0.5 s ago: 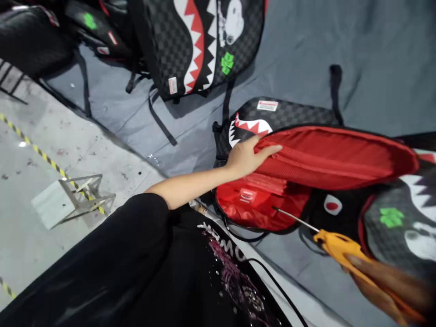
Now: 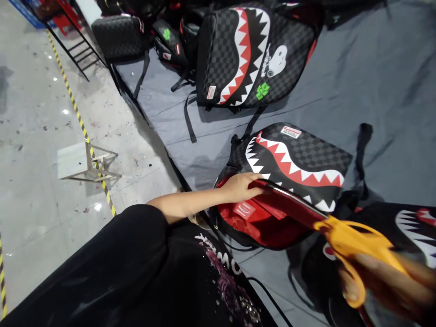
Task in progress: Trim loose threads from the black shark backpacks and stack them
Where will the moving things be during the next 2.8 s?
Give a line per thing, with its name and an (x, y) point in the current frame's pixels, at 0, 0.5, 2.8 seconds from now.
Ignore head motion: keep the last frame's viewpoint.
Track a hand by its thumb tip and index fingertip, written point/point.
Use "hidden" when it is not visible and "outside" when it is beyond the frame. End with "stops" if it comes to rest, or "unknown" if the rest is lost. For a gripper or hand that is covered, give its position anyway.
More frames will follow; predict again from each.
yellow air blow gun: hidden (349, 307) (322, 285)
black shark backpack: (286, 186) (288, 194) (296, 189)
left hand: (260, 191)/(266, 185) (264, 167)/(251, 170) (265, 173)/(250, 174)

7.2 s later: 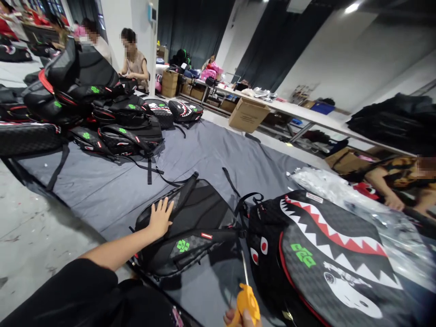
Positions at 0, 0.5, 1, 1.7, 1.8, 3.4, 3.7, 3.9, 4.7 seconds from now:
yellow air blow gun: hidden (201, 263) (209, 222) (214, 244) (246, 225) hidden (195, 292) (191, 284) (209, 293)
black shark backpack: (185, 227) (193, 237) (189, 229) (194, 225) (192, 229) (195, 225) (193, 226) (190, 225) (194, 225)
left hand: (171, 220)/(174, 200) (161, 215)/(164, 225) (158, 213)/(163, 224) (174, 230)/(171, 216) (179, 242)/(177, 222) (158, 217)/(160, 224) (165, 218)/(173, 229) (165, 218)/(174, 228) (165, 214)/(177, 229)

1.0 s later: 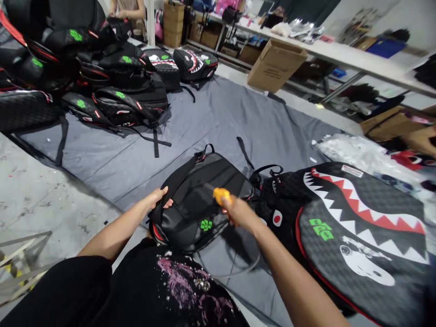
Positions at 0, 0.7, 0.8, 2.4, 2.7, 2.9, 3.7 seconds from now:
yellow air blow gun: (221, 196) (226, 218) (264, 201) hidden (205, 254) (201, 247) (218, 255)
left hand: (167, 187)/(173, 198) (184, 204)/(180, 190) (189, 214)/(187, 196) (167, 192)/(170, 198) (175, 193)/(183, 202) (174, 192)/(184, 201) (174, 189)/(187, 202)
right hand: (228, 193)/(229, 199) (231, 212)/(231, 221) (250, 212)/(250, 216) unknown

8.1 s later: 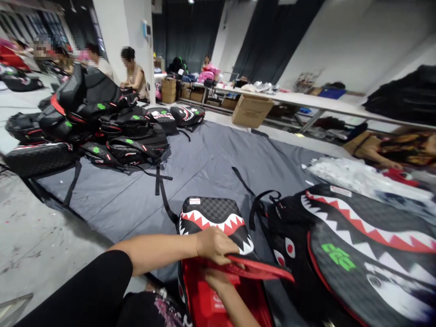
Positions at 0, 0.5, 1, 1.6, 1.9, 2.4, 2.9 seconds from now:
yellow air blow gun: hidden hidden hidden (215, 271) (211, 270) (210, 271) (237, 308)
black shark backpack: (218, 259) (211, 244) (196, 233) (210, 240) (213, 243) (217, 252) (211, 248)
left hand: (228, 255)/(230, 253) (219, 237)/(210, 242) (205, 211)/(195, 218) (209, 218)/(199, 223) (212, 219)/(202, 224) (218, 228)/(205, 230) (222, 235)/(215, 237)

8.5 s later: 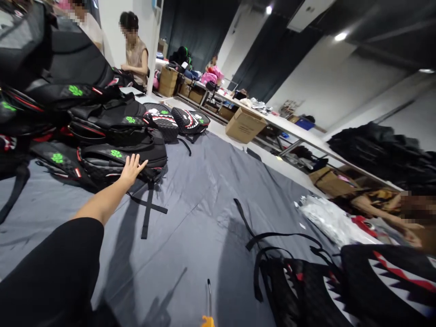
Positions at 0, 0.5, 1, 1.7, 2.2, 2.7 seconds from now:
yellow air blow gun: hidden hidden outside outside (224, 320) outside
black shark backpack: (121, 159) (129, 169) (172, 290) (184, 312) (186, 318) hidden
left hand: (137, 175)/(147, 161) (143, 187)/(149, 178) outside/(213, 313) outside/(169, 305) (143, 297)/(154, 310) unknown

